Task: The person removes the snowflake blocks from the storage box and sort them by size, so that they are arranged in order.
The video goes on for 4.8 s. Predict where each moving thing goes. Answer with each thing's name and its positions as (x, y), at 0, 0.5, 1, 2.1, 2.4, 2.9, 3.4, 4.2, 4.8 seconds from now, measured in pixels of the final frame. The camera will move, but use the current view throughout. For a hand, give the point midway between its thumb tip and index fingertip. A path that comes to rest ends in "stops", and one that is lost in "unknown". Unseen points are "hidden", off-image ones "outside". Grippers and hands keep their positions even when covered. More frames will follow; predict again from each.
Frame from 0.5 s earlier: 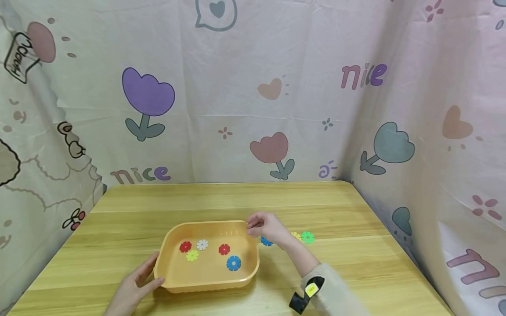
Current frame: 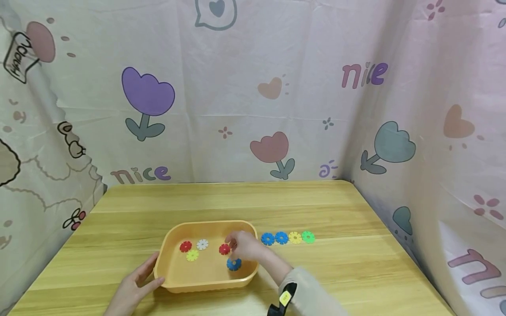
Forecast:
blue snowflake block: (234, 263) (227, 264) (223, 264) (219, 266) (218, 257) (233, 237) (267, 226) (315, 228) (323, 234)
right hand: (222, 256) (221, 265) (216, 268) (214, 266) (213, 257) (229, 236) (264, 226) (313, 227) (321, 235)

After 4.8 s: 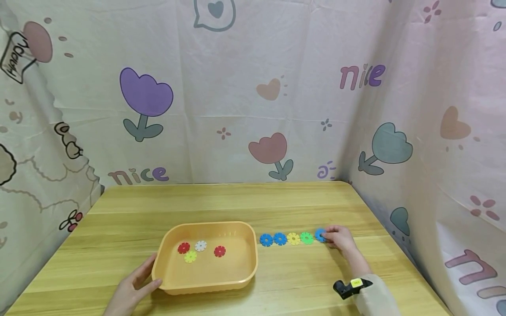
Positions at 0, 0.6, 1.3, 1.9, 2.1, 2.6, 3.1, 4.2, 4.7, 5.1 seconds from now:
right hand: (319, 236) (320, 238) (320, 238) (310, 225) (300, 222) (265, 220) (226, 232) (213, 254) stops

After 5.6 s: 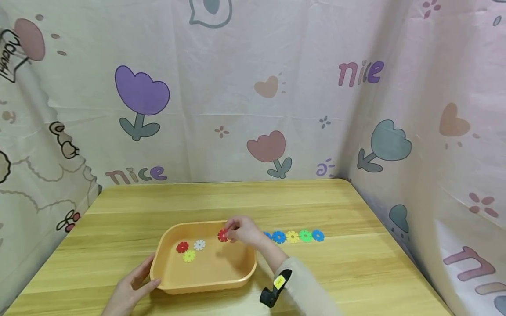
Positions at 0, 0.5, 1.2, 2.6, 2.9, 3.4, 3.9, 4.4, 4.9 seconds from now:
red snowflake block: (223, 235) (253, 222) (311, 221) (329, 234) stops
right hand: (219, 236) (250, 222) (310, 221) (329, 235) (330, 231) (302, 214) (257, 211) (212, 227) (195, 238)

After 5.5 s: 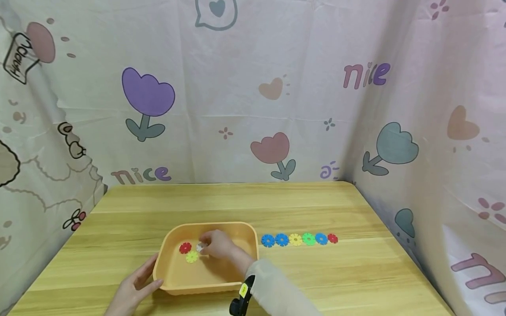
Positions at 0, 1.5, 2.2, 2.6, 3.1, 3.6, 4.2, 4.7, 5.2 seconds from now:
white snowflake block: (201, 248) (209, 245) (236, 226) (266, 222) (310, 224) (337, 229) (344, 236) stops
right hand: (193, 250) (201, 248) (232, 227) (261, 223) (307, 225) (335, 229) (344, 237) stops

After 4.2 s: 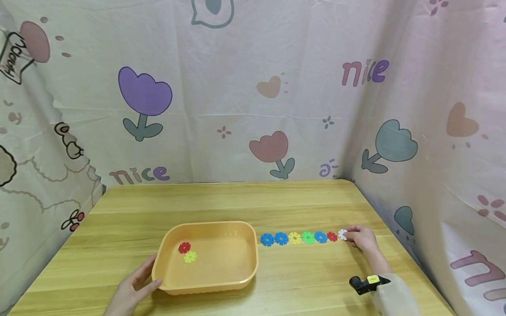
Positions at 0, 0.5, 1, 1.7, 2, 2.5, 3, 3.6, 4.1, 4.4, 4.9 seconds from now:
right hand: (343, 235) (343, 236) (345, 235) (320, 217) (299, 215) (255, 220) (211, 234) (184, 248) (183, 258) stops

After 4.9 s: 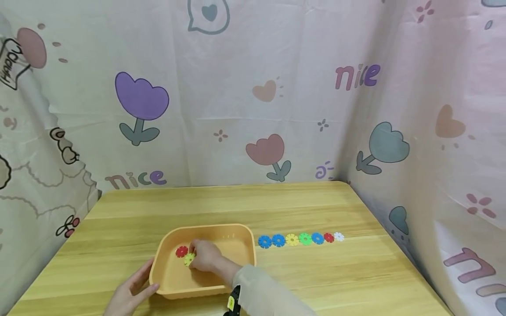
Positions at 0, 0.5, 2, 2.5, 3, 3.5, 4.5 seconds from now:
small yellow snowflake block: (190, 260) (196, 260) (282, 238) (321, 236) (346, 234) stops
right hand: (182, 264) (190, 261) (278, 237) (320, 237) (345, 234) (351, 236) (352, 235)

